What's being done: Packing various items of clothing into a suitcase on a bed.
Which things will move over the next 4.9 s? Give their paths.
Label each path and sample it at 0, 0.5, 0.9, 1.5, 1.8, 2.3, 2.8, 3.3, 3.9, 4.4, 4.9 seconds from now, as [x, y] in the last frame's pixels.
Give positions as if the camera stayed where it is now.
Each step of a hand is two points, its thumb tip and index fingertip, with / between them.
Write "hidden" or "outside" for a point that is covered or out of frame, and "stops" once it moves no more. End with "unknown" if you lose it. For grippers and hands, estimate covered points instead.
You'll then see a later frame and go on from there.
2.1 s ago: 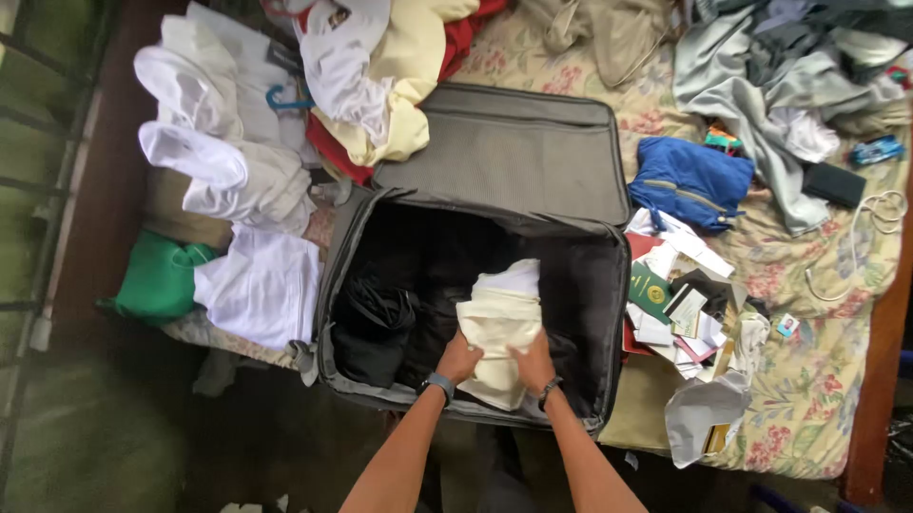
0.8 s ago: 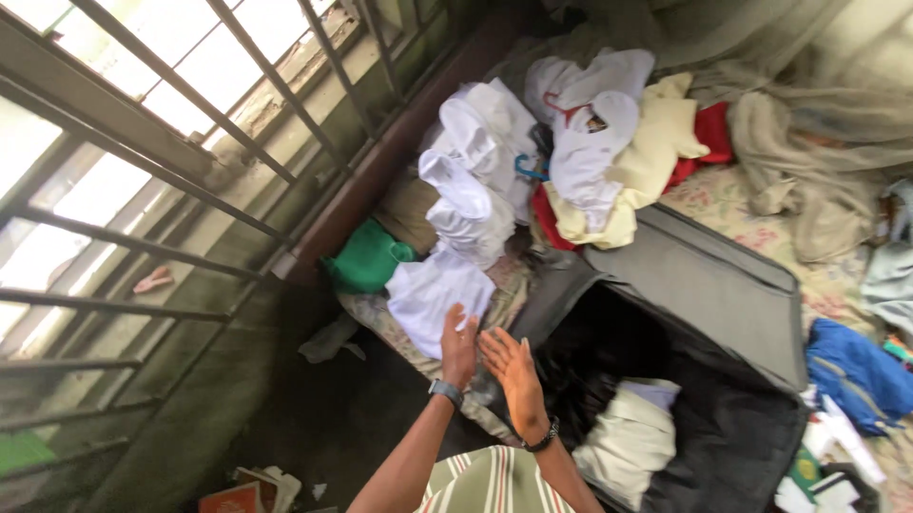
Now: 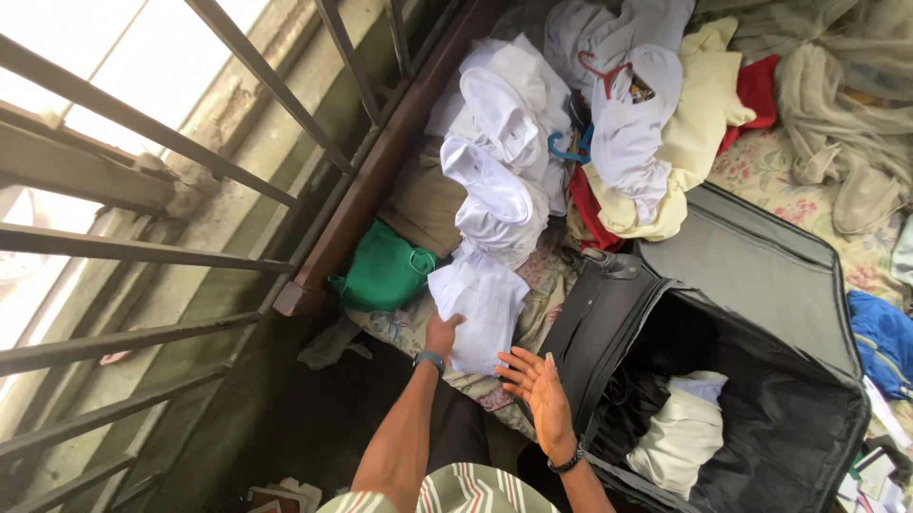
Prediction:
white trousers: [479, 306] [522, 364] outside outside outside outside outside outside outside outside outside
left hand: [463, 316]/[459, 309] [451, 422]/[474, 366] outside outside [550, 504]/outside outside outside outside outside outside outside
right hand: [552, 357]/[513, 349] [629, 382]/[586, 351] outside/[622, 446] outside outside outside outside/[640, 497] outside outside outside outside

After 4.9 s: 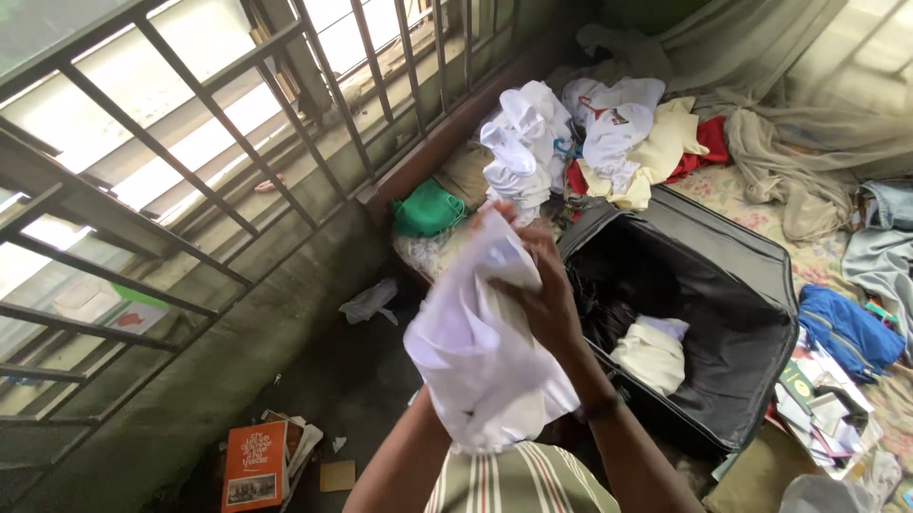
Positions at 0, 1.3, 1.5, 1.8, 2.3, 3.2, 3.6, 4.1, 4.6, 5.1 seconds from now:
white trousers: [482, 342] [613, 381] [567, 415] [555, 446] [562, 375] [533, 427] [535, 395] [573, 396] [549, 444] [536, 429]
left hand: [387, 285]/[392, 248] [534, 354]/[539, 327] [486, 361]/[503, 358] [490, 422]/[489, 424] [491, 390]/[488, 372] [435, 394]/[467, 395] [502, 415]/[425, 354] [499, 419]/[489, 392] [461, 406]/[474, 404] [490, 435]/[448, 372]
right hand: [493, 281]/[504, 250] [724, 409]/[695, 353] [667, 401]/[622, 392] [606, 420]/[602, 416] [624, 400]/[623, 376] [655, 387]/[585, 382] [587, 420]/[644, 362] [623, 429]/[647, 409] [620, 413]/[591, 415] [593, 428]/[600, 394]

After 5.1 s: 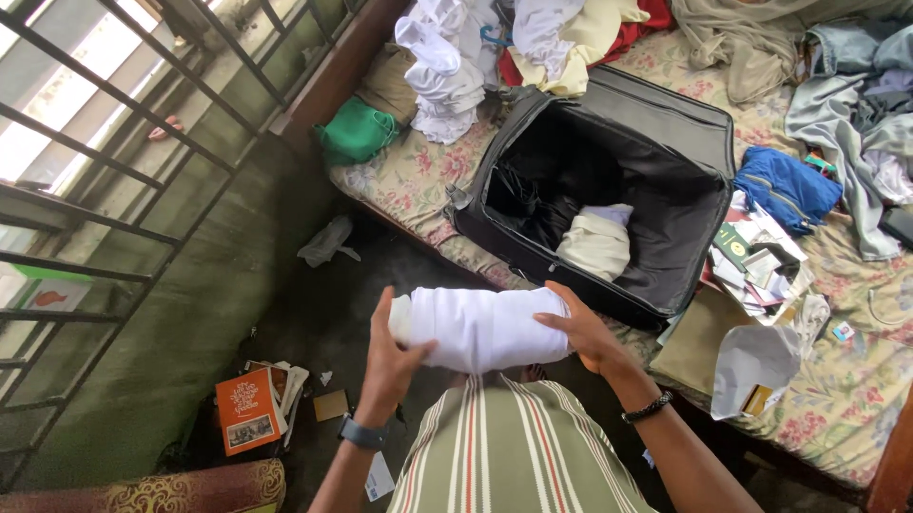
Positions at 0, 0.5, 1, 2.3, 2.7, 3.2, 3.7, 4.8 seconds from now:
white trousers: [481, 328] [513, 337] [519, 329] [488, 314] [512, 323] [597, 271] [633, 242] [646, 234]
left hand: [432, 340]/[387, 290] [441, 362]/[435, 337] [472, 281]/[447, 226] [445, 284]/[450, 290] [490, 303]/[492, 296] [582, 238]/[574, 222] [627, 209]/[628, 194] [637, 212]/[622, 199]
right hand: [535, 317]/[545, 285] [576, 323]/[567, 300] [490, 341]/[470, 339] [519, 306]/[507, 302] [540, 318]/[529, 310] [628, 259]/[626, 259] [654, 240]/[656, 239] [617, 238]/[605, 241]

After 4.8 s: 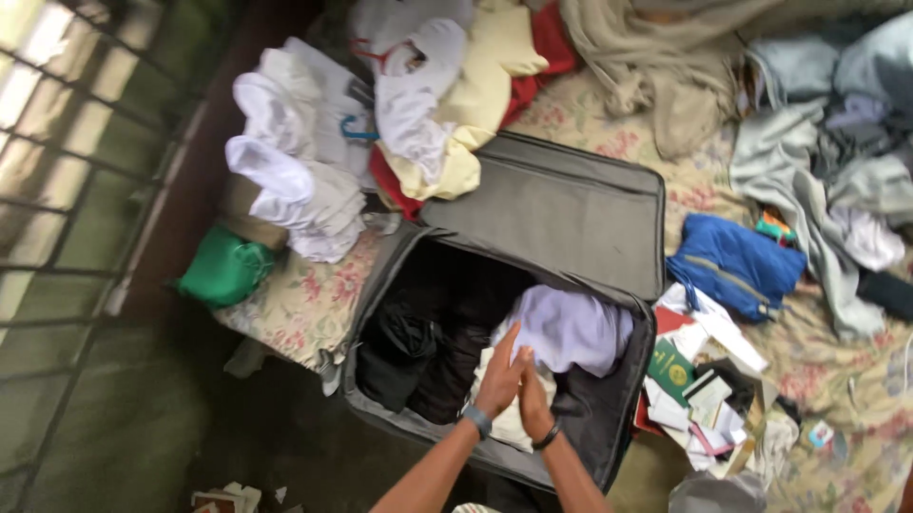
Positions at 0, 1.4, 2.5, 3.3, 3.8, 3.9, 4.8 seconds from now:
pair of white socks: [271, 161] [290, 171] [227, 172] [334, 295] [320, 297] stops
folded khaki trousers: [251, 218] [251, 218] [251, 218] [251, 218] [251, 218] [265, 193] [139, 177]
left hand: [532, 357]/[518, 327] [297, 180]/[295, 185] [245, 198]/[250, 191] [329, 320]/[335, 307] [258, 209]/[237, 194] [274, 206]/[243, 193] [187, 195]/[158, 196]
right hand: [526, 359]/[519, 350] [307, 268]/[299, 273] [281, 211]/[278, 192] [357, 295]/[368, 298] [338, 290]/[345, 295] [336, 290]/[340, 297] [285, 256]/[284, 256]

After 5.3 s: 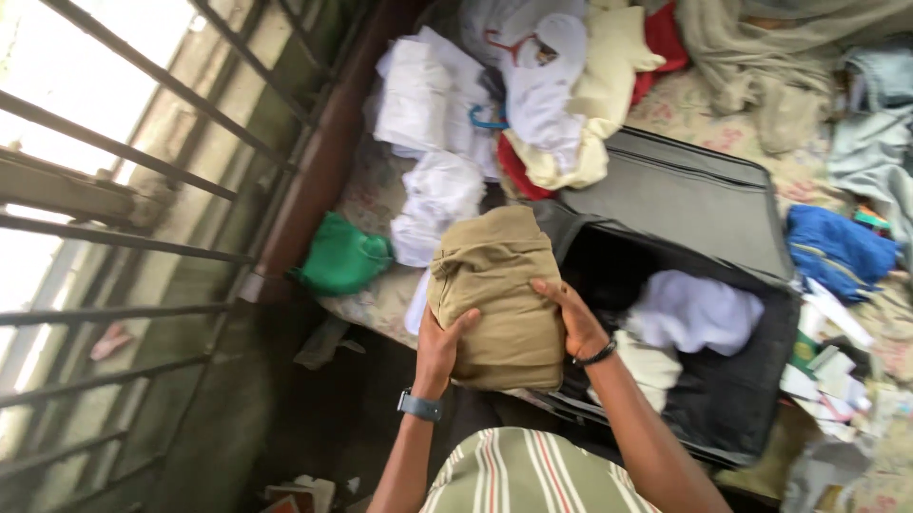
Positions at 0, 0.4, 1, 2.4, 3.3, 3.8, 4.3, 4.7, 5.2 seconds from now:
folded khaki trousers: [498, 296] [653, 412] [691, 446] [684, 368] [674, 367] stops
green drawstring shorts: [341, 256] [341, 256] [341, 256] [341, 256] [341, 256] [341, 256] [341, 256] [362, 264] [368, 289]
left hand: [477, 312]/[455, 282] [636, 393]/[585, 354] [678, 416]/[663, 393] [668, 404]/[674, 355] [656, 424]/[643, 389] [475, 372]/[458, 352] [334, 265]/[303, 258] [363, 269]/[311, 258] [371, 300]/[366, 292]
right hand: [537, 285]/[522, 275] [660, 393]/[641, 372] [713, 426]/[680, 420] [686, 403]/[695, 366] [649, 414]/[659, 377] [531, 373]/[524, 338] [456, 292]/[472, 278] [410, 306]/[409, 292] [413, 295]/[422, 277]

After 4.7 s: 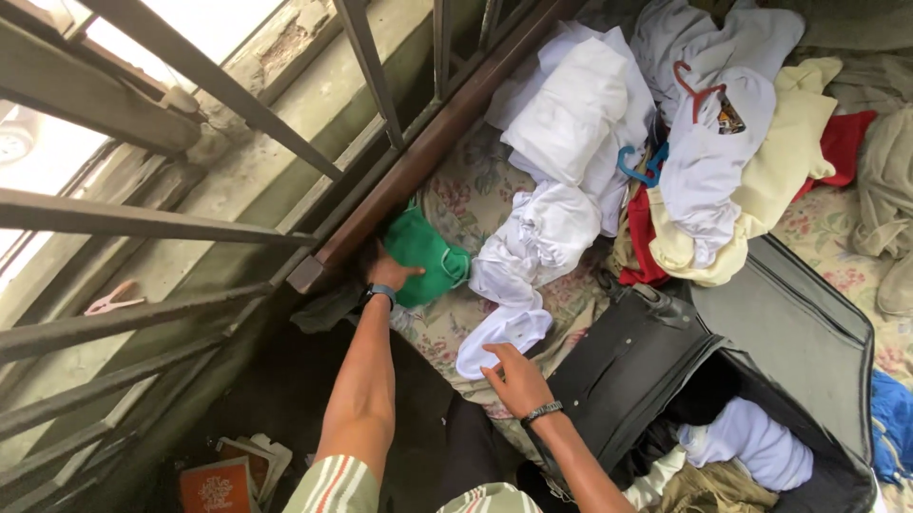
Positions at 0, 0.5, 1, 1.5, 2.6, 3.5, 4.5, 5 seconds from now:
green drawstring shorts: [424, 259] [435, 313] [599, 498] outside [689, 487] [630, 509] outside outside
left hand: [425, 268]/[373, 230] [439, 334]/[433, 317] outside/[594, 493] outside [689, 501]/[689, 472] [613, 510]/[633, 474] [561, 444]/[565, 428] [525, 232]/[518, 218]
right hand: [484, 368]/[486, 346] [498, 363]/[510, 337] outside/[618, 459] outside outside/[750, 498] outside/[646, 493] outside/[645, 490] [590, 372]/[609, 349]

